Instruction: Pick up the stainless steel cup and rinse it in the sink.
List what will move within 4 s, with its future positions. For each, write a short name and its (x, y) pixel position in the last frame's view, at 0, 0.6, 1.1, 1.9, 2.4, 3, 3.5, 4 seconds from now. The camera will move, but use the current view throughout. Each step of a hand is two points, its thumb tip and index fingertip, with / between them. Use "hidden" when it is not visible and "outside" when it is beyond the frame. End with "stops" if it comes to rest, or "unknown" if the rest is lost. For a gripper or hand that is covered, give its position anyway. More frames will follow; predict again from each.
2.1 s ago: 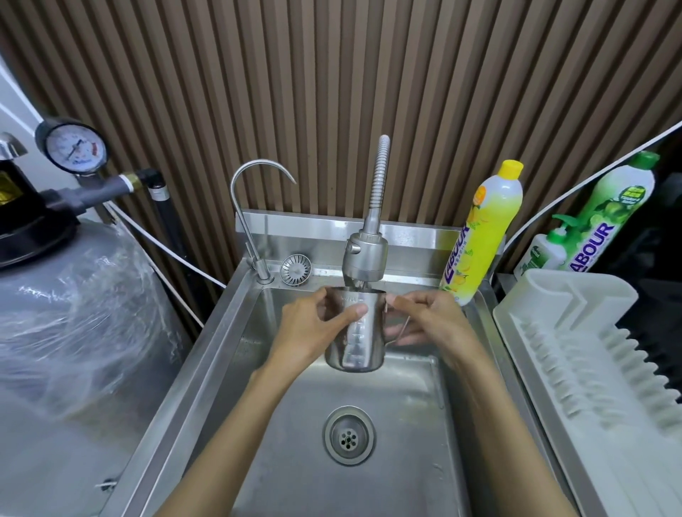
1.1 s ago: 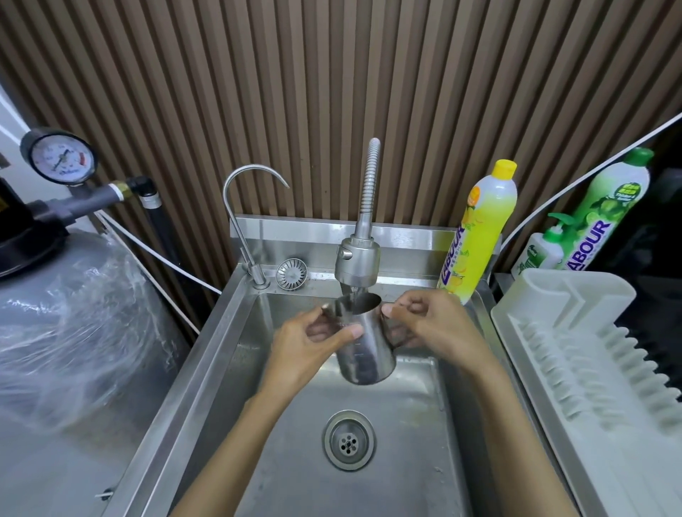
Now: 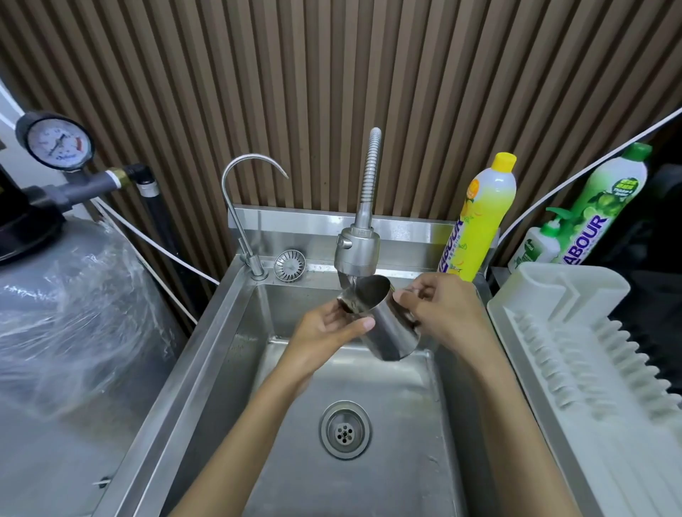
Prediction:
stainless steel cup: (382, 319) (347, 300) (378, 301) (371, 328) (348, 286) (371, 329) (349, 280) (355, 328)
left hand: (369, 328)/(365, 304) (367, 306)/(334, 256) (384, 325)/(367, 294) (380, 308)/(360, 305) (373, 297)/(328, 252) (376, 317)/(358, 306) (375, 295)/(340, 246) (367, 305)/(346, 302)
right hand: (394, 289)/(405, 302) (373, 301)/(370, 307) (393, 285)/(395, 289) (391, 288)/(395, 302) (378, 275)/(382, 279) (390, 292)/(397, 304) (380, 276)/(382, 281) (378, 290)/(384, 303)

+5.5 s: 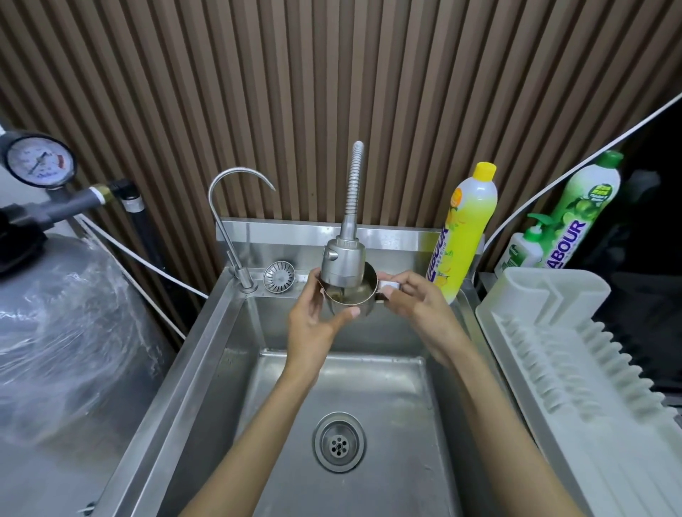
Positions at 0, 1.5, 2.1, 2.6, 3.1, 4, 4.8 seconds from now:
stainless steel cup: (351, 292) (333, 303) (367, 311) (326, 315) (367, 311) (358, 333) (331, 319)
left hand: (361, 317)/(333, 266) (351, 304)/(316, 260) (360, 325)/(347, 289) (345, 303)/(312, 270) (362, 325)/(350, 290) (353, 339)/(339, 309) (337, 306)/(323, 279)
right hand: (380, 288)/(385, 294) (360, 300)/(358, 305) (388, 289)/(400, 299) (354, 304)/(357, 310) (387, 291)/(403, 299) (374, 304)/(392, 315) (363, 292)/(371, 304)

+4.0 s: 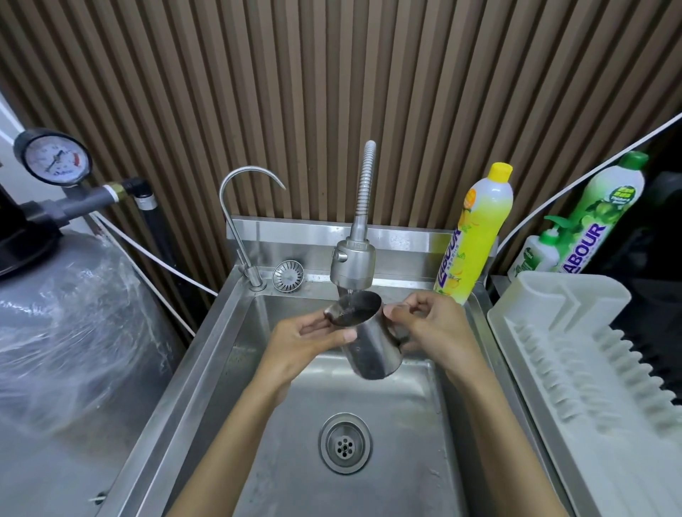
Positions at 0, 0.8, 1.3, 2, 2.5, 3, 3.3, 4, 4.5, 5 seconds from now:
stainless steel cup: (367, 336) (340, 321) (355, 326) (372, 310) (362, 319) (341, 307) (345, 327) (353, 301) (365, 346) (352, 294)
left hand: (362, 343)/(348, 311) (347, 308)/(332, 281) (351, 357)/(348, 326) (353, 360)/(354, 338) (378, 351)/(364, 325) (369, 329)/(330, 277) (372, 335)/(336, 297) (374, 323)/(342, 273) (384, 334)/(355, 326) (369, 320)/(332, 263)
right hand: (384, 307)/(402, 319) (373, 294)/(381, 306) (360, 308)/(361, 297) (368, 354)/(357, 336) (383, 315)/(394, 314) (369, 313)/(382, 321) (378, 321)/(384, 328) (382, 307)/(395, 313) (390, 311)/(400, 322) (380, 303)/(394, 307)

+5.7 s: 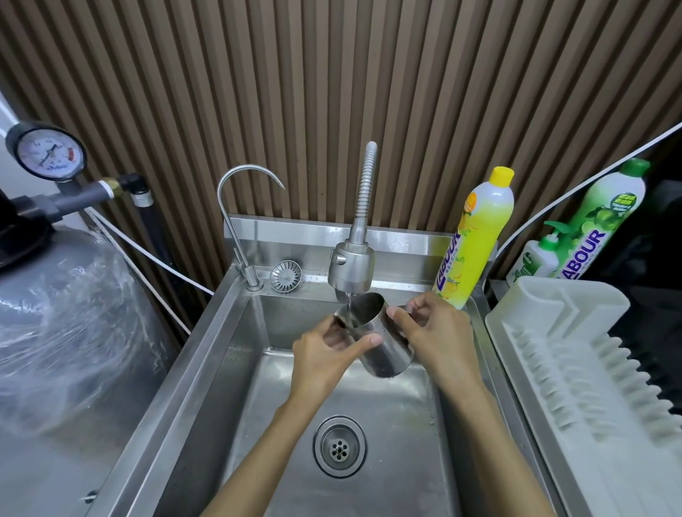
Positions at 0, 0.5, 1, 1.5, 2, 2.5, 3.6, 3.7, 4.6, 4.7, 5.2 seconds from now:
stainless steel cup: (375, 335) (339, 313) (375, 334) (340, 309) (373, 332) (344, 309) (336, 324) (343, 337) (342, 305) (337, 319) (380, 329)
left hand: (379, 342)/(361, 318) (360, 330)/(320, 276) (389, 335)/(353, 313) (361, 321)/(323, 269) (369, 340)/(351, 315) (369, 322)/(325, 267) (365, 318)/(327, 283) (369, 320)/(333, 297) (363, 324)/(333, 266) (366, 322)/(331, 275) (372, 347)/(360, 315)
right hand: (388, 304)/(404, 315) (366, 321)/(370, 328) (393, 305)/(413, 318) (368, 321)/(376, 327) (390, 311)/(408, 320) (378, 320)/(384, 324) (367, 316)/(379, 320) (371, 314)/(384, 321) (372, 318)/(378, 322) (370, 321)/(373, 326) (389, 305)/(401, 312)

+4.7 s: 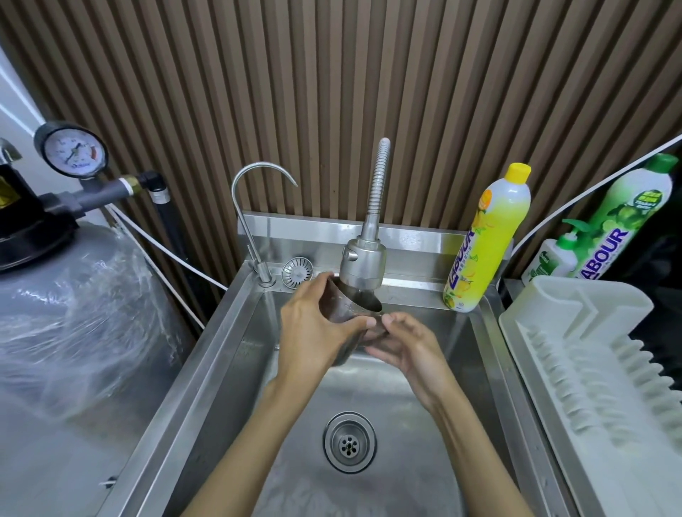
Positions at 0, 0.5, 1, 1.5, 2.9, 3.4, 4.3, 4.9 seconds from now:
stainless steel cup: (347, 316) (391, 327) (352, 309) (390, 325) (347, 316) (389, 348) (351, 339) (375, 286)
left hand: (377, 319)/(342, 272) (382, 345)/(371, 312) (380, 322)/(349, 273) (383, 345)/(371, 308) (380, 312)/(343, 268) (380, 334)/(364, 314) (361, 309)/(316, 288) (373, 304)/(350, 256)
right hand: (380, 319)/(384, 324) (400, 303)/(412, 310) (383, 317)/(388, 320) (400, 307)/(411, 316) (381, 305)/(389, 311) (396, 304)/(421, 320) (376, 304)/(391, 315) (403, 284)/(417, 292)

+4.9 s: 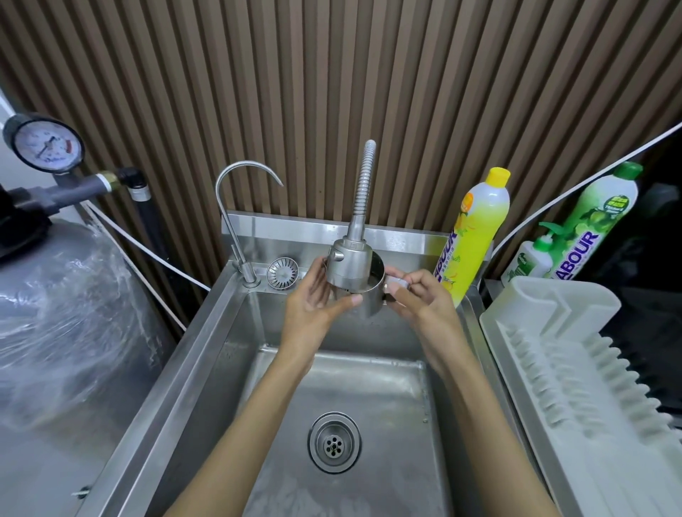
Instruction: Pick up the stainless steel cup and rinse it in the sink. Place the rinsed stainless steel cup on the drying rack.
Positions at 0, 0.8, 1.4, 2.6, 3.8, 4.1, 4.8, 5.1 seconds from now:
stainless steel cup: (360, 286) (355, 349) (344, 292) (334, 301) (349, 353) (348, 351) (589, 328) (627, 378)
left hand: (359, 304)/(336, 256) (347, 329)/(340, 323) (347, 314)/(322, 262) (356, 311)/(321, 261) (354, 357)/(354, 346) (353, 378)/(348, 328) (563, 326)/(569, 289) (609, 370)/(617, 338)
right hand: (388, 284)/(401, 291) (370, 312)/(387, 326) (374, 298)/(387, 304) (366, 303)/(372, 307) (352, 338)/(367, 312) (343, 358)/(353, 313) (583, 338)/(599, 285) (617, 386)/(626, 335)

